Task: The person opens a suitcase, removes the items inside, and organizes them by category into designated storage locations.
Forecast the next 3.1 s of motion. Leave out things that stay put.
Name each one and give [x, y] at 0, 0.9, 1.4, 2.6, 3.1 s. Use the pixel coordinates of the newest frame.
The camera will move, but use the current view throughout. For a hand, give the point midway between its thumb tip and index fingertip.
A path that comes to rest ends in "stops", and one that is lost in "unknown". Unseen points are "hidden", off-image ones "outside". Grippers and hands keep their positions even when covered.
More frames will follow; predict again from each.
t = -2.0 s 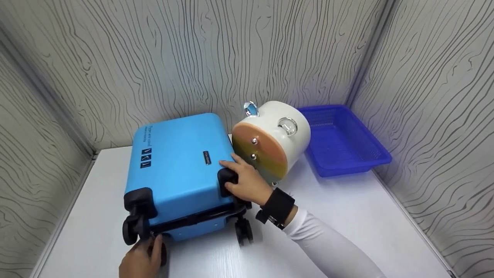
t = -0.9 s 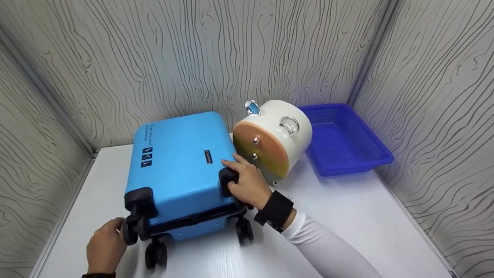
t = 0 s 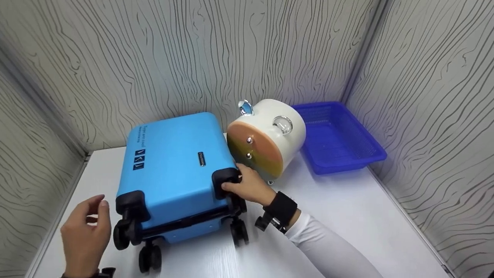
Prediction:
blue hard-shell suitcase: [178, 177] [177, 174] [172, 171] [139, 174] [126, 180]
left hand: [111, 205] [182, 218] [182, 217] [109, 205] [56, 217]
right hand: [236, 179] [234, 184] [227, 178] [215, 186] [228, 215]

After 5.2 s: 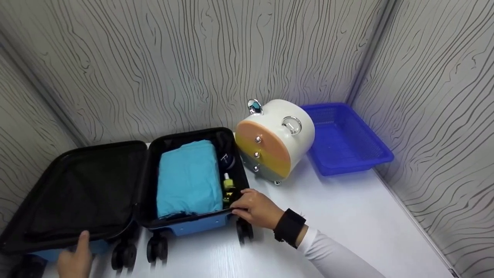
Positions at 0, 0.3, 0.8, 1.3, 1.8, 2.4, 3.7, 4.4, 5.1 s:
round white organizer with colored drawers: [275, 140] [275, 140] [275, 140] [274, 139] [273, 139] [273, 139] [276, 126] stops
blue plastic basket: [344, 138] [344, 138] [344, 138] [344, 138] [344, 138] [344, 138] [345, 137] [354, 152] [362, 163]
right hand: [237, 217] [237, 217] [246, 203] [290, 148] [286, 145] [296, 144] [324, 156] [338, 181] [328, 170]

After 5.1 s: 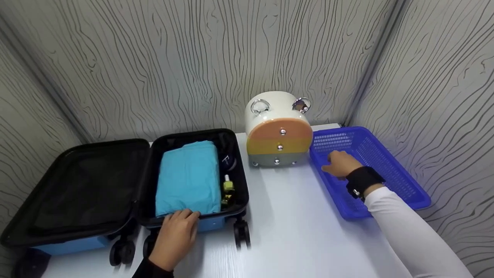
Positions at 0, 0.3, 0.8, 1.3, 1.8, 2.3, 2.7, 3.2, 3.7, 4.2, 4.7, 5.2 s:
blue plastic basket: [366, 167] [367, 169] [375, 185] [348, 204] [312, 204] [302, 201] [300, 197] stops
left hand: [206, 226] [207, 225] [206, 225] [206, 225] [206, 225] [206, 226] [206, 226] [206, 226] [201, 205] [177, 162] [175, 169] [176, 183]
right hand: [331, 174] [327, 174] [329, 189] [302, 203] [270, 204] [263, 196] [261, 190] [258, 188] [257, 189] [239, 165] [225, 162] [220, 175]

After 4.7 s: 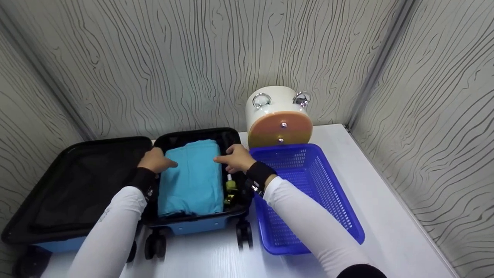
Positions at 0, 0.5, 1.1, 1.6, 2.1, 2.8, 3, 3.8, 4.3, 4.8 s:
folded light blue garment: [191, 178] [191, 178] [191, 178] [198, 169] [210, 150] [227, 146] [242, 152] [289, 179] [299, 196] [299, 202]
left hand: [177, 168] [178, 181] [178, 176] [181, 165] [192, 138] [214, 127] [224, 136] [261, 168] [277, 183] [282, 185]
right hand: [228, 162] [223, 174] [220, 177] [228, 160] [235, 154] [251, 151] [266, 148] [312, 170] [321, 189] [318, 200]

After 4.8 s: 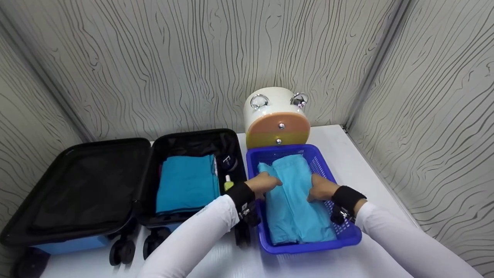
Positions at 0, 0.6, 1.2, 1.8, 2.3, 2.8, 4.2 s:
folded light blue garment: [295, 200] [293, 202] [283, 200] stops
folded teal garment: [188, 183] [188, 183] [188, 183] [188, 183] [188, 183] [188, 183] [182, 172]
left hand: [280, 185] [291, 205] [289, 197] [240, 166] [196, 163] [179, 179] [179, 167]
right hand: [316, 200] [304, 189] [299, 196] [263, 175] [233, 161] [217, 176] [220, 182]

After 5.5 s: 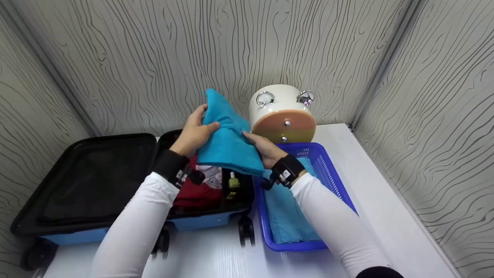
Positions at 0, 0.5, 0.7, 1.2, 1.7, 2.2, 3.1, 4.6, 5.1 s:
folded teal garment: [228, 139] [253, 152] [267, 154] [292, 172] [296, 186] stops
left hand: [221, 120] [242, 133] [250, 140] [272, 170] [285, 187] [284, 195] [284, 183] [187, 183] [185, 183]
right hand: [247, 143] [273, 153] [287, 154] [313, 166] [317, 181] [322, 191] [293, 178] [223, 173] [221, 179]

